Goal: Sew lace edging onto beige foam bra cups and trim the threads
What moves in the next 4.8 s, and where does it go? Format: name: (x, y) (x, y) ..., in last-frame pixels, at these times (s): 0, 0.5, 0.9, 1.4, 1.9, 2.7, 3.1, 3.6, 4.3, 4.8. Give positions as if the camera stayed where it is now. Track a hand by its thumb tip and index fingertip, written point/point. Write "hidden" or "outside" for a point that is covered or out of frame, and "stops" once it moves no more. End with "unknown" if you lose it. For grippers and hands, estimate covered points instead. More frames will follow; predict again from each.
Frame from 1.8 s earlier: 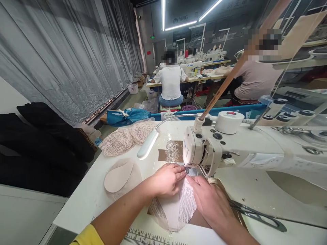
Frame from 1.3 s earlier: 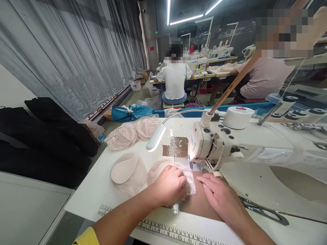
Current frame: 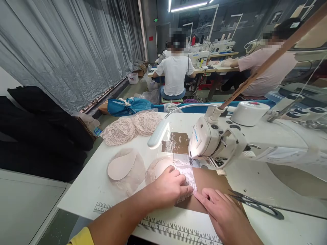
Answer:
beige foam bra cup with lace: (170, 178) (169, 178) (170, 178) (170, 171) (169, 162) (168, 156) (171, 176) (177, 190) (174, 182) (174, 176)
left hand: (184, 192)/(192, 190) (184, 191)/(194, 182) (183, 191)/(191, 178) (181, 181)/(190, 169) (183, 172)/(190, 168) (180, 166)/(189, 162) (181, 169)/(180, 167) (188, 178)/(192, 168) (185, 179)/(192, 170) (185, 177)/(192, 168)
right hand: (214, 206)/(194, 195) (215, 201)/(195, 190) (213, 199)/(196, 192) (207, 186)/(198, 189) (206, 181)/(191, 170) (206, 175)/(191, 168) (203, 175)/(191, 169) (203, 177)/(192, 173) (203, 179)/(191, 175) (204, 177)/(192, 170)

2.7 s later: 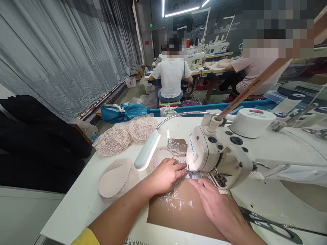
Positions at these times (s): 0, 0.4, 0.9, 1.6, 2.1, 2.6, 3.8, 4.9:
beige foam bra cup with lace: (165, 166) (168, 190) (175, 207) (172, 198) (172, 191) (172, 182) (171, 174) (170, 172)
left hand: (178, 178)/(188, 173) (179, 183)/(178, 179) (187, 192)/(191, 180) (184, 195)/(191, 183) (184, 192)/(191, 180) (183, 190)/(191, 179) (186, 190)/(189, 181) (190, 195)/(190, 182)
right hand: (206, 189)/(190, 180) (204, 189)/(191, 181) (204, 191)/(191, 186) (203, 194)/(190, 188) (205, 191)/(191, 182) stops

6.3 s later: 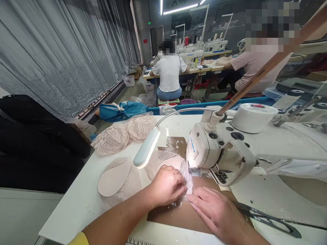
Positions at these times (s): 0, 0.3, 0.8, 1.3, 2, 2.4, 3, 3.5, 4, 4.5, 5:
beige foam bra cup with lace: (170, 171) (170, 171) (170, 171) (168, 167) (167, 164) (168, 158) (157, 156) (157, 153) stops
beige foam bra cup with lace: (118, 180) (118, 180) (118, 180) (118, 180) (118, 180) (118, 180) (118, 180) (105, 191) (177, 223) (185, 219) (188, 216)
left hand: (187, 189)/(183, 187) (185, 186)/(186, 188) (190, 193)/(186, 190) (188, 186)/(189, 182) (187, 179)/(188, 174) (181, 171)/(183, 166) (168, 161)/(170, 153) (110, 178)/(108, 175) (173, 198)/(183, 181) (178, 182)/(186, 175) (187, 195)/(189, 192)
right hand: (197, 200)/(188, 202) (197, 200)/(189, 201) (205, 193)/(190, 186) (205, 188)/(191, 178) (205, 188)/(191, 178) (205, 186)/(191, 177) (201, 187)/(190, 179) (200, 188)/(190, 180) (198, 215)/(193, 220) (197, 200)/(192, 199) (200, 194)/(194, 192)

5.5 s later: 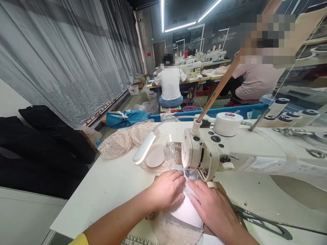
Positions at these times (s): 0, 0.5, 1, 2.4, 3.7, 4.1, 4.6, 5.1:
beige foam bra cup with lace: (180, 212) (176, 208) (172, 200) (167, 192) (170, 187) (170, 184) (169, 180) (170, 177)
left hand: (184, 195)/(186, 179) (182, 192)/(187, 176) (187, 202)/(187, 190) (178, 194)/(188, 188) (181, 187)/(189, 181) (181, 185)/(187, 179) (182, 185)/(186, 176) (179, 189)/(187, 184)
right hand: (194, 191)/(188, 182) (195, 189)/(188, 181) (200, 186)/(192, 185) (198, 189)/(187, 181) (201, 185)/(189, 178) (200, 186)/(189, 181) (200, 187)/(189, 179) (201, 190)/(186, 184)

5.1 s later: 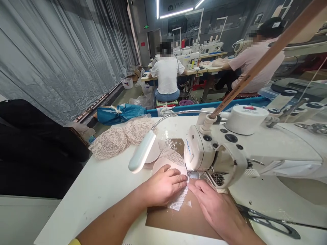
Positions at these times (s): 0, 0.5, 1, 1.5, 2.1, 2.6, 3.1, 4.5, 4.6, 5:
beige foam bra cup with lace: (170, 177) (170, 176) (171, 174) (170, 173) (170, 170) (168, 167) (165, 174) (168, 188) (168, 188) (167, 183)
left hand: (181, 191)/(189, 185) (186, 192)/(189, 180) (189, 194)/(188, 175) (188, 195)/(189, 181) (185, 187)/(190, 181) (184, 180)/(188, 176) (183, 191)/(177, 177) (189, 196)/(191, 189) (188, 195)/(191, 189) (186, 190)/(189, 183)
right hand: (205, 192)/(188, 185) (205, 190)/(189, 180) (206, 197)/(191, 190) (204, 202)/(189, 199) (205, 195)/(190, 190) (206, 190)/(189, 179) (203, 190)/(190, 181) (204, 199)/(191, 197) (205, 199)/(191, 197) (204, 195)/(191, 190)

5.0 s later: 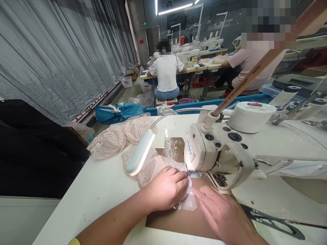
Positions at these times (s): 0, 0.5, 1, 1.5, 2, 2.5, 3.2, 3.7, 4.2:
beige foam bra cup with lace: (167, 182) (166, 181) (166, 177) (163, 168) (155, 170) (168, 204) (186, 237) (184, 239) (183, 242)
dark metal scissors: (270, 220) (270, 220) (270, 220) (270, 220) (270, 220) (253, 215) (216, 206) (210, 209) (208, 206)
left hand: (187, 190)/(190, 182) (185, 191)/(190, 184) (183, 192)/(190, 183) (178, 181)/(185, 174) (170, 182)/(175, 188) (164, 187)/(166, 166) (189, 211)/(185, 202) (189, 211)/(192, 204) (190, 218)/(192, 216)
right hand: (205, 195)/(191, 190) (205, 199)/(192, 197) (206, 194)/(191, 187) (205, 191)/(190, 180) (211, 197)/(199, 187) (264, 221)/(248, 212) (212, 205)/(197, 191) (200, 207)/(192, 199) (195, 205)/(189, 205)

